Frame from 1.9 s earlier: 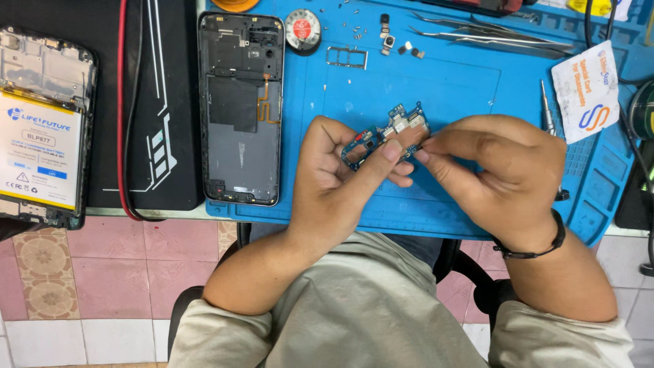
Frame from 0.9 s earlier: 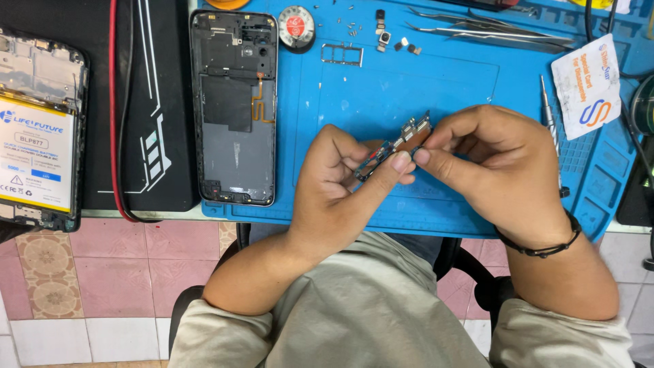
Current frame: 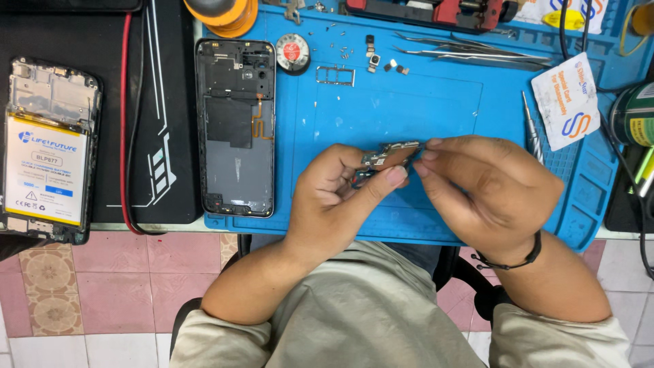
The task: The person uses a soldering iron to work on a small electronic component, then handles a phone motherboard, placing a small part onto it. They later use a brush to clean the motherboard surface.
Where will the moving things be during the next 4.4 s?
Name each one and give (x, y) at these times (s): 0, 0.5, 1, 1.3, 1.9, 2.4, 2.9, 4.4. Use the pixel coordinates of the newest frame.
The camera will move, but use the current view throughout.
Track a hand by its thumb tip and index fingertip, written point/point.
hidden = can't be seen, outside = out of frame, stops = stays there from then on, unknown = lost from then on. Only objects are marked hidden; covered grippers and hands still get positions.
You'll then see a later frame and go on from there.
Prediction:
blue phone motherboard with copper shielding: (389, 159) (392, 171) (391, 182) (392, 183) (392, 183) (394, 189) (395, 190) (391, 174)
left hand: (389, 182)/(383, 174) (396, 192)/(389, 178) (396, 199)/(391, 187) (396, 201)/(392, 189) (395, 202)/(390, 191) (395, 204)/(392, 192) (394, 200)/(390, 189) (400, 195)/(392, 181)
right hand: (417, 161)/(437, 160) (417, 161)/(436, 158) (417, 175)/(431, 168) (416, 175)/(433, 170) (413, 175)/(434, 172) (417, 180)/(438, 174) (420, 177)/(444, 176) (413, 163)/(439, 157)

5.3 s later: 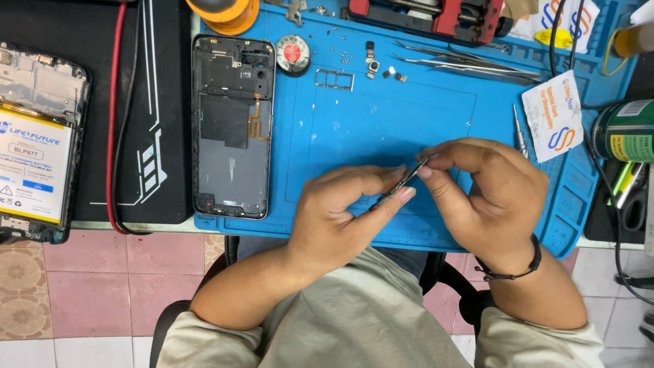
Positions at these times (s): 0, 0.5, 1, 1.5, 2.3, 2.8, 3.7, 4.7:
blue phone motherboard with copper shielding: (400, 183) (404, 185) (405, 185) (395, 169) (416, 161) (417, 159) (424, 149) (434, 172)
left hand: (406, 196)/(399, 180) (409, 198)/(402, 182) (410, 198)/(403, 183) (399, 194)/(394, 165) (398, 196)/(379, 130) (401, 200)/(381, 137) (401, 197)/(391, 144) (394, 187)/(399, 149)
right hand: (420, 164)/(441, 160) (426, 167)/(446, 163) (427, 166)/(445, 165) (420, 167)/(446, 150) (439, 160)/(454, 131) (442, 157)/(458, 131) (466, 145)/(478, 127) (437, 203)/(473, 189)

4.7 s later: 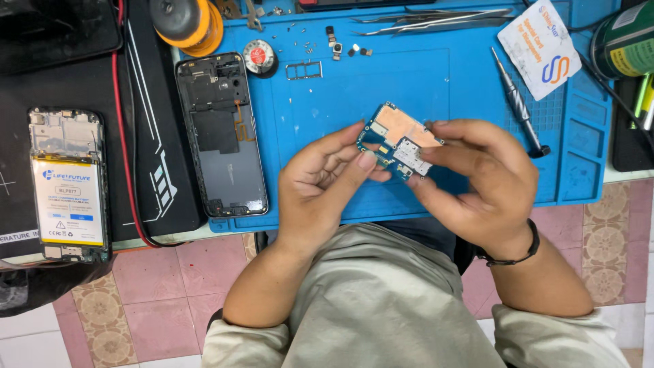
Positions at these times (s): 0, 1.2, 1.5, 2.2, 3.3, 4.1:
blue phone motherboard with copper shielding: (400, 142) (399, 141) (401, 143) (400, 150) (383, 169) (386, 167)
right hand: (412, 172)/(436, 149) (401, 176)/(439, 127) (402, 177)/(440, 129) (403, 178)/(441, 138) (393, 193)/(417, 154) (394, 190)/(418, 150)

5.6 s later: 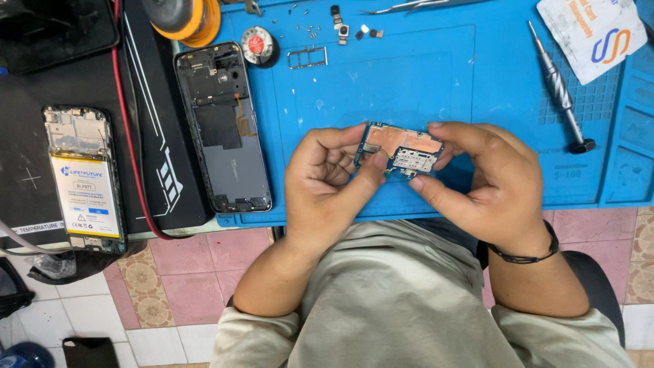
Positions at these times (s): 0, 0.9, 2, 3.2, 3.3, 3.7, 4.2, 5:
left hand: (379, 162)/(364, 132) (378, 165)/(367, 130) (379, 162)/(370, 123) stops
right hand: (413, 177)/(433, 128) (414, 177)/(439, 128) (416, 177)/(442, 130) (415, 178)/(442, 131) (415, 178)/(442, 131) (416, 179)/(440, 134) (417, 179)/(443, 132) (418, 178)/(447, 133)

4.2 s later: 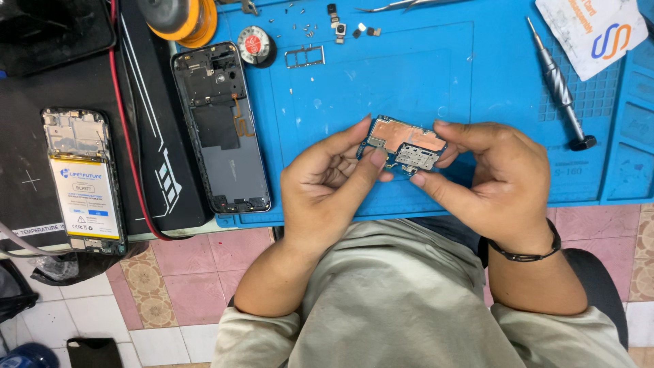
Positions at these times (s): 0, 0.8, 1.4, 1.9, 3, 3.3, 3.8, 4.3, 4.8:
blue phone motherboard with copper shielding: (403, 145) (403, 146) (408, 135) (427, 123) stops
left hand: (374, 160)/(369, 121) (377, 162)/(371, 121) (406, 179)/(365, 100) (403, 192)/(360, 103) (399, 227)/(367, 103) (401, 229)/(367, 103) (400, 230)/(372, 103) (406, 228)/(374, 103) (409, 226)/(381, 107)
right hand: (416, 178)/(441, 130) (417, 177)/(445, 131) (421, 165)/(452, 118) (431, 178)/(431, 160) (408, 210)/(413, 210) (409, 217)/(413, 210) (412, 213)/(414, 211) (416, 219)/(420, 209) (426, 217)/(437, 206)

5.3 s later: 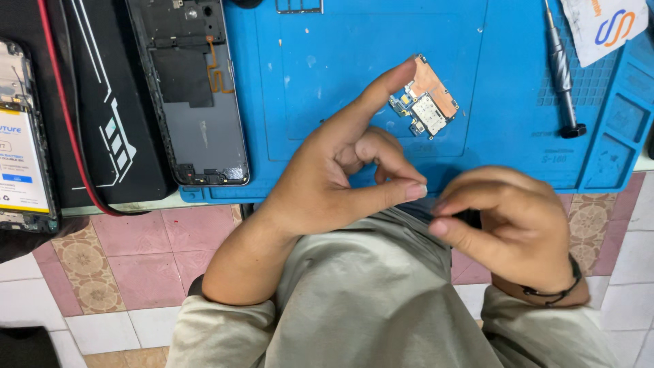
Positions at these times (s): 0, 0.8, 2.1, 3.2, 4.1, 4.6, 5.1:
blue phone motherboard with copper shielding: (424, 97) (424, 97) (430, 151) (424, 173) (426, 191) stops
left hand: (417, 197)/(397, 74) (412, 183)/(396, 76) (420, 193)/(414, 108) (409, 214)/(413, 128) (412, 228)/(423, 148) (413, 228)/(425, 149) (411, 226)/(418, 149)
right hand: (432, 232)/(442, 214) (415, 191)/(443, 174) (443, 185)/(522, 125) (424, 206)/(474, 146) (422, 224)/(461, 173) (422, 222)/(465, 180) (424, 221)/(473, 167)

